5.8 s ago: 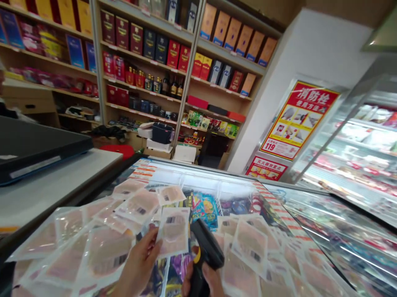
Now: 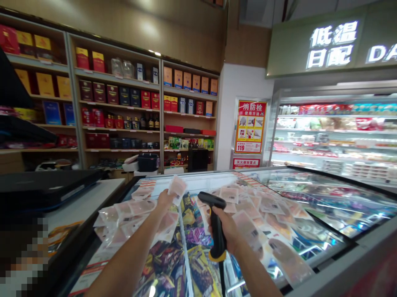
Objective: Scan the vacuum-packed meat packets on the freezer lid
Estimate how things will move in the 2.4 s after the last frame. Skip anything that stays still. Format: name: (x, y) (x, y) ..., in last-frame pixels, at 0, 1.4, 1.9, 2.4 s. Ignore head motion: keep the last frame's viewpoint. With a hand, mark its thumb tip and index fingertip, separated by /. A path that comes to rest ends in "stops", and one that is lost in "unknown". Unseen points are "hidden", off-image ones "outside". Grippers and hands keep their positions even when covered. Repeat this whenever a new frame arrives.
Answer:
black and yellow barcode scanner: (215, 224) (278, 218) (240, 218) (227, 225)
small vacuum-packed meat packet: (177, 189) (221, 203) hidden hidden
vacuum-packed meat packet: hidden (158, 223) (164, 221) (161, 215)
left hand: (177, 194)/(176, 192) (212, 198)/(208, 194) (163, 218)/(159, 213) (158, 199)/(156, 197)
right hand: (214, 207)/(210, 214) (272, 204)/(272, 210) (237, 205)/(236, 211) (223, 209)/(222, 218)

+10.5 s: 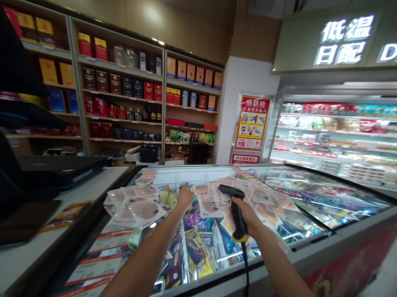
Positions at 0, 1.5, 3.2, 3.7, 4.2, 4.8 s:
black and yellow barcode scanner: (236, 211) (217, 215) (270, 213) (246, 209) (238, 210) (219, 211)
small vacuum-packed meat packet: (146, 191) (162, 196) (225, 186) hidden hidden hidden
small vacuum-packed meat packet: hidden hidden (156, 192) (156, 192) (165, 192) (169, 195)
left hand: (192, 188)/(189, 185) (158, 188)/(157, 186) (216, 182)/(213, 179) (157, 195)/(156, 189) (170, 197)/(161, 193) (170, 196)/(163, 192)
right hand: (232, 198)/(231, 205) (214, 200)/(212, 210) (266, 199)/(265, 205) (242, 196)/(242, 203) (235, 197)/(234, 203) (215, 198)/(213, 206)

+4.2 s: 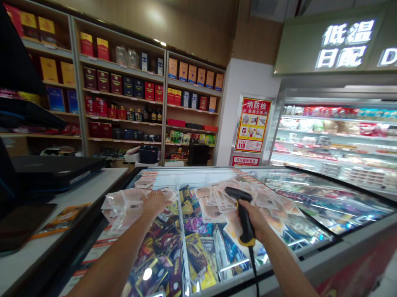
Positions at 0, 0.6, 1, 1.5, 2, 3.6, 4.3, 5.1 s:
black and yellow barcode scanner: (243, 215) (222, 216) (216, 216) (236, 210) (275, 214) (231, 217) (225, 222) (288, 222)
small vacuum-packed meat packet: (166, 196) (170, 198) (179, 191) (196, 186) (229, 189) hidden hidden hidden
small vacuum-packed meat packet: hidden hidden hidden (163, 197) (163, 197) hidden (190, 182) (232, 191)
left hand: (171, 200)/(162, 195) (171, 199)/(163, 194) (174, 190)/(173, 189) (189, 185)/(187, 184) (223, 187)/(220, 185) unknown
right hand: (239, 201)/(238, 208) (218, 202)/(217, 211) (213, 200)/(210, 207) (232, 195)/(231, 202) (269, 200)/(268, 206) (226, 203)/(224, 209) (222, 205)/(220, 213) (281, 206)/(280, 213)

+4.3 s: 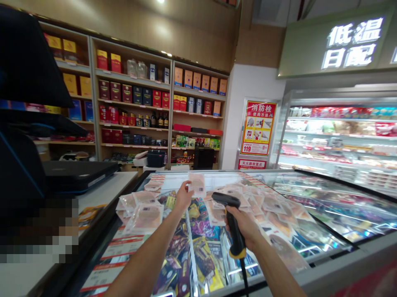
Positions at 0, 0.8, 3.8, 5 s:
black and yellow barcode scanner: (232, 224) (296, 226) (248, 220) (298, 227)
small vacuum-packed meat packet: (197, 185) (239, 194) hidden hidden
small vacuum-packed meat packet: (154, 185) (154, 185) (191, 177) (244, 190)
left hand: (193, 186)/(192, 183) (237, 190)/(234, 187) (190, 181)/(190, 180) (241, 189)/(239, 187)
right hand: (228, 207)/(226, 215) (288, 209)/(287, 216) (244, 203)/(241, 210) (291, 210)/(290, 217)

